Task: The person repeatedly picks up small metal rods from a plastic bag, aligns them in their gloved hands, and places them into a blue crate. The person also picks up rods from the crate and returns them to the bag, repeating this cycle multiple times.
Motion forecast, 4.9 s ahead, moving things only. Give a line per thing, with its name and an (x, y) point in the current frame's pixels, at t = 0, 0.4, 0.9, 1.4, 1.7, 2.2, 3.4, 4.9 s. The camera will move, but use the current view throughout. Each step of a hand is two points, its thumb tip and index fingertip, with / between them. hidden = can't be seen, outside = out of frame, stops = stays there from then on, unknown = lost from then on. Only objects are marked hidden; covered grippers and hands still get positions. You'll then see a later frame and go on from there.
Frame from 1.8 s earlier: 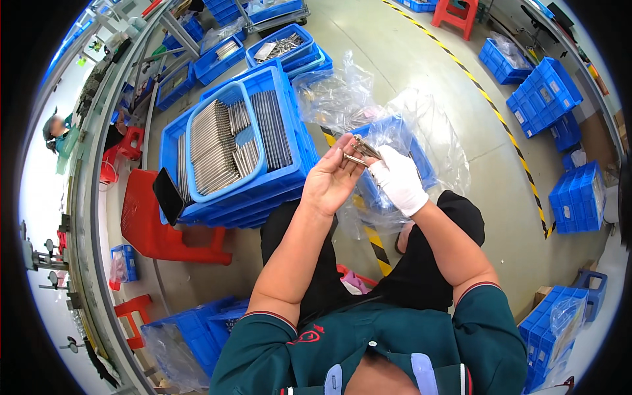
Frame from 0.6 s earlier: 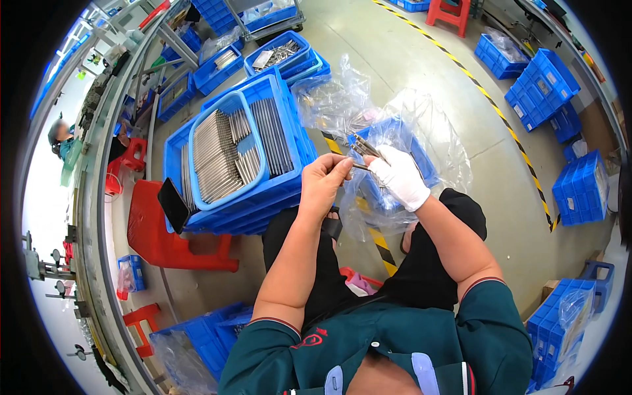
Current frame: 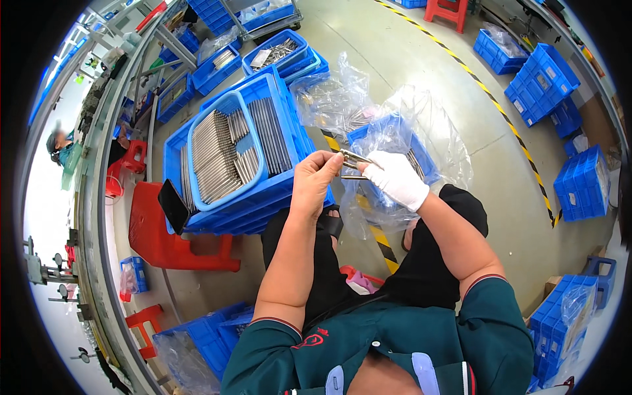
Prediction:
bunch of short metal rods: (357, 163) (358, 165) (360, 166) (358, 173) (356, 178) (359, 180) (361, 183) (371, 163)
left hand: (339, 155)/(342, 161) (344, 162)/(343, 166) (341, 163)/(341, 167) (343, 167)/(342, 169) (343, 173)/(343, 172) (337, 165)/(339, 166) (338, 169)/(340, 171) (325, 156)/(330, 161)
right hand: (361, 169)/(369, 172) (362, 172)/(370, 170) (365, 167)/(372, 173) (360, 176)/(370, 184) (359, 179)/(367, 187) (360, 181)/(370, 186) (365, 186)/(374, 188) (376, 165)/(380, 175)

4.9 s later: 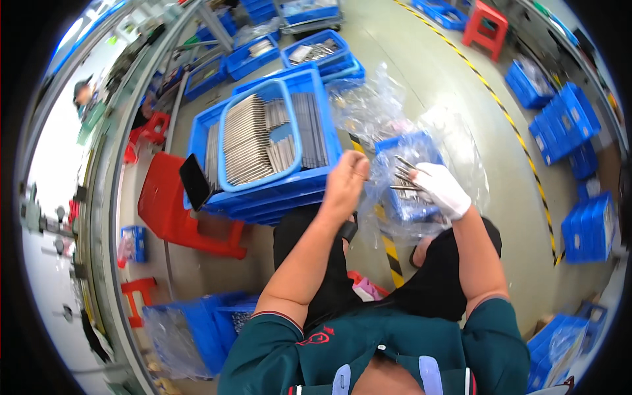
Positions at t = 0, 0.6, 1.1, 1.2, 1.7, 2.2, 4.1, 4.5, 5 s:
bunch of short metal rods: (406, 174) (382, 199) (274, 154) (260, 146) (241, 147) (245, 150) hidden hidden hidden
left hand: (365, 160)/(367, 165) (378, 164)/(386, 175) (397, 175)/(399, 183) (395, 176)/(396, 183) (395, 182)/(401, 175) (391, 186)/(399, 181) (401, 184)/(401, 186) (392, 192)/(388, 193) (391, 186)/(391, 189)
right hand: (411, 177)/(412, 187) (383, 215)/(384, 211) (281, 157)/(285, 151) (265, 149)/(266, 145) (251, 146)/(247, 141) (252, 148)/(247, 147) (280, 138)/(285, 138) (343, 88)/(343, 85) (432, 186)/(435, 185)

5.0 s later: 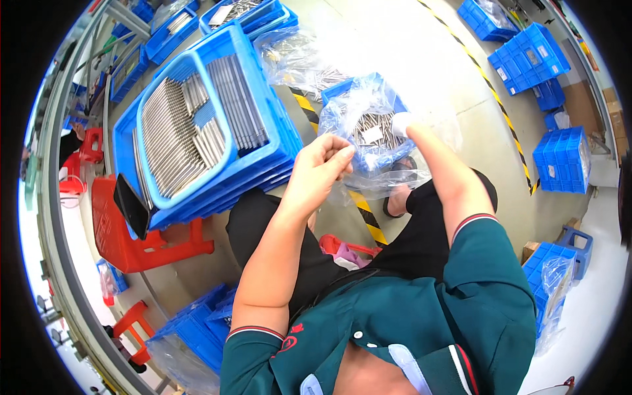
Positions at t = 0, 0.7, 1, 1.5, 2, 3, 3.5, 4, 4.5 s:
bunch of short metal rods: hidden hidden hidden hidden hidden hidden hidden (386, 134) (383, 111)
left hand: (354, 150)/(354, 152) (361, 155)/(362, 157) (359, 152)/(359, 158) (363, 158)/(363, 162) (362, 160)/(362, 165) (365, 165)/(363, 168) (356, 166)/(354, 169) (345, 145)/(350, 153) (330, 122)/(338, 130)
right hand: (393, 130)/(396, 128) (390, 125)/(392, 126) (386, 128)/(389, 128) (377, 133)/(380, 136) (385, 137)/(387, 141) (371, 146)/(371, 143) (370, 154)/(371, 152) (386, 138)/(387, 138) (388, 124)/(385, 125)

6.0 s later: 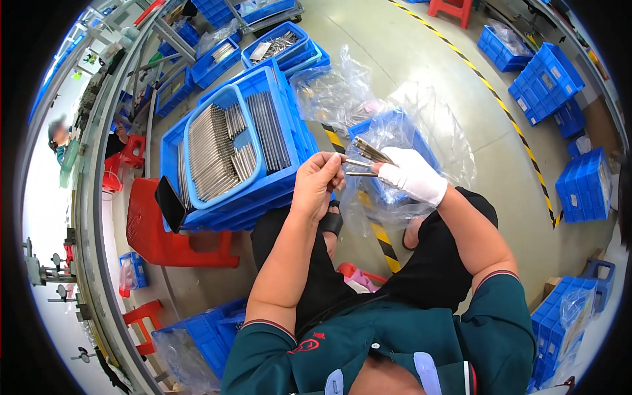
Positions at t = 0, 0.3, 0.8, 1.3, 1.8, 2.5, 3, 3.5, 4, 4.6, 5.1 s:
bunch of short metal rods: (367, 159) (367, 163) (362, 168) (362, 166) (363, 164) (362, 173) (360, 177) (364, 185) (363, 185) (364, 196) (362, 191)
left hand: (336, 156)/(344, 160) (340, 160)/(347, 164) (340, 166)/(343, 169) (336, 166)/(345, 163) (337, 162)/(344, 165) (349, 170)/(347, 172) (351, 174)/(348, 176) (341, 171)/(342, 172) (340, 174)/(340, 172) (342, 180)/(343, 178) (338, 167)/(345, 171)
right hand: (376, 168)/(381, 170) (375, 172)/(379, 175) (371, 178)/(377, 178) (371, 174)/(376, 174) (369, 173)/(375, 177) (367, 179)/(375, 184) (364, 181)/(374, 183) (367, 187)/(376, 190) (367, 188)/(378, 193) (366, 199)/(377, 201) (366, 192)/(376, 197)

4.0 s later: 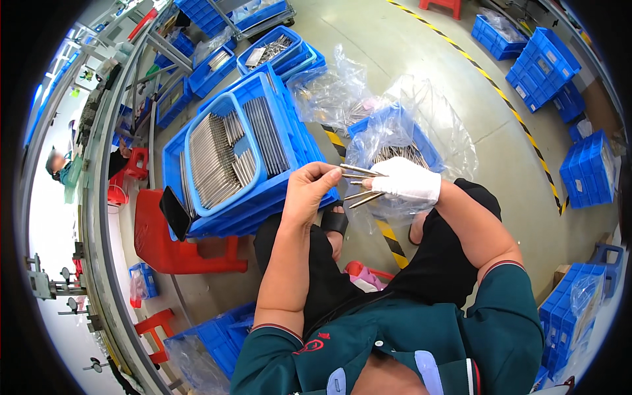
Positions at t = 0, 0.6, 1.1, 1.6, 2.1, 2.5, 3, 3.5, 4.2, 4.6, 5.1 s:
bunch of short metal rods: (363, 183) (365, 194) (363, 189) (365, 186) (363, 181) (373, 181) (370, 156) (363, 154) (357, 184) (360, 158) (362, 150)
left hand: (339, 173)/(339, 172) (342, 180)/(343, 177) (338, 167)/(345, 171) (343, 170)/(346, 170) (344, 149)/(354, 153) (365, 153)/(377, 158) (366, 147)/(379, 133) (342, 148)/(351, 152) (354, 149)/(347, 155) (328, 143)/(332, 149) (332, 153)/(341, 159)
right hand: (367, 186)/(379, 190) (367, 197)/(379, 198) (366, 190)/(377, 194) (367, 187)/(379, 190) (371, 188)/(378, 194) (363, 192)/(364, 196) (365, 125)/(364, 132) (363, 126)/(361, 138) (355, 179)/(350, 188) (364, 163)/(367, 173) (366, 160)/(373, 162)

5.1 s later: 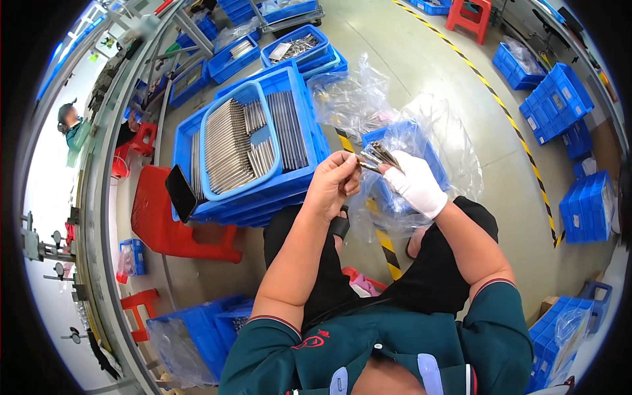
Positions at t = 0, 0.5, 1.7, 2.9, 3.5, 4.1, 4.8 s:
bunch of short metal rods: (380, 158) (379, 164) (378, 171) (378, 169) (376, 175) (374, 175) (374, 187)
left hand: (351, 156)/(359, 163) (362, 169)/(365, 167) (355, 171)/(360, 168) (356, 165)/(362, 166) (358, 165)/(359, 168) (361, 169)/(358, 172) (360, 173)/(360, 174)
right hand: (383, 167)/(388, 171) (384, 171)/(391, 173) (382, 180)/(387, 183) (381, 179)/(387, 183) (378, 179)/(385, 188) (374, 180)/(382, 184) (374, 189)/(384, 196)

